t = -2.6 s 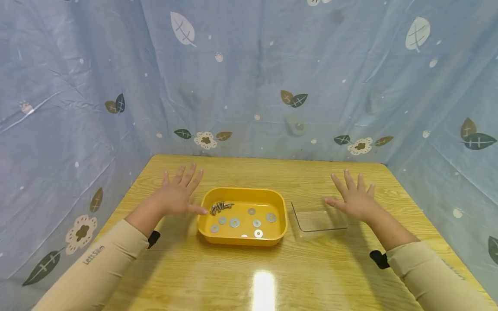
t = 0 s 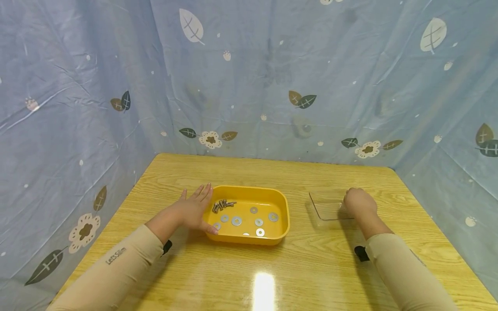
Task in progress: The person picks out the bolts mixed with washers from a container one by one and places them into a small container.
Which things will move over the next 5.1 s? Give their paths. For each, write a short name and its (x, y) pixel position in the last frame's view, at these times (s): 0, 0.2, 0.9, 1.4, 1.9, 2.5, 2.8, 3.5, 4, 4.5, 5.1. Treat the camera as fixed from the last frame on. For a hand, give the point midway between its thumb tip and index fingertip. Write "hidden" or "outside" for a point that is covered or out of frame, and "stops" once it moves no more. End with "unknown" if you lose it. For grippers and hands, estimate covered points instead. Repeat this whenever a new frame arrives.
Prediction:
right hand: (351, 201) (351, 202) (330, 171) (281, 161) (251, 167) (232, 181) (231, 185) (230, 197) (232, 204) (232, 206) (233, 209)

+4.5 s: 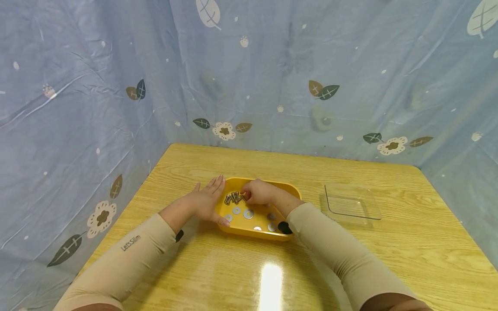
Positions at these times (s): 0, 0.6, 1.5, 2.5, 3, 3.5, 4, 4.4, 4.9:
small metal bolt: (244, 195) (245, 197) (248, 200) (252, 184) (275, 180) (299, 179) (328, 181) (342, 185) (349, 189)
right hand: (245, 201) (246, 204) (247, 202) (252, 188) (274, 183) (299, 182) (329, 183) (343, 186) (352, 189)

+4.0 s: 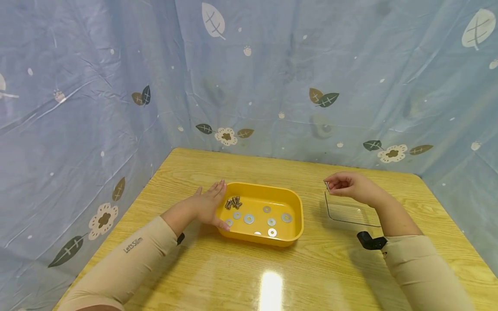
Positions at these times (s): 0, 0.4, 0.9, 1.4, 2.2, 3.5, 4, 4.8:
small metal bolt: (328, 186) (342, 191) (349, 195) (350, 198) (331, 221) stops
right hand: (329, 188) (343, 192) (352, 195) (354, 201) (350, 192) (283, 173) (254, 178) (243, 191)

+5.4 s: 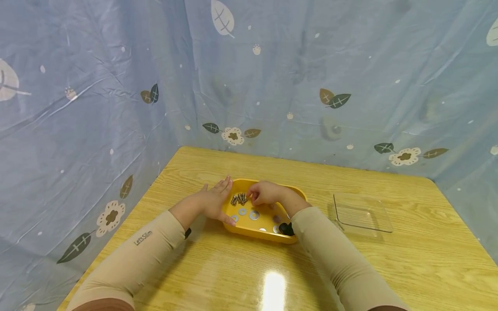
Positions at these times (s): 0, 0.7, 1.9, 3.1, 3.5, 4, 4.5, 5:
small metal bolt: hidden (247, 200) (247, 206) (256, 181) (272, 173) (301, 167) (330, 168) (349, 176)
right hand: (250, 202) (249, 205) (251, 206) (261, 181) (277, 173) (307, 168) (338, 169) (358, 178)

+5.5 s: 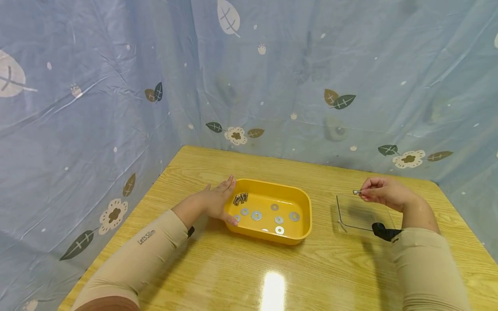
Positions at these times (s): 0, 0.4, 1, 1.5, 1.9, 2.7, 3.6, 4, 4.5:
small metal bolt: (357, 192) (357, 194) (359, 228) stops
right hand: (366, 193) (366, 195) (366, 192) (364, 184) (356, 177) (317, 165) (270, 173) (259, 180) (254, 187)

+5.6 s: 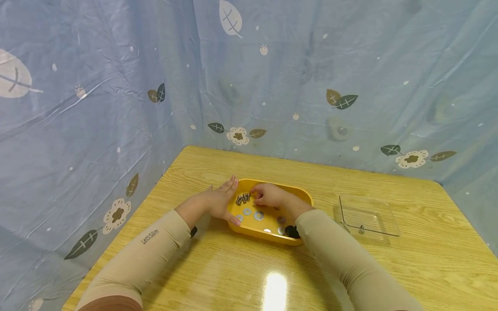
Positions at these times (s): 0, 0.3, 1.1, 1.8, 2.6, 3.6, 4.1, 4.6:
small dark metal bolt: hidden hidden (249, 198) (250, 199) (248, 194) (260, 179) (273, 177) (290, 173)
right hand: (252, 199) (252, 201) (249, 202) (251, 204) (249, 196) (261, 180) (274, 179) (293, 174)

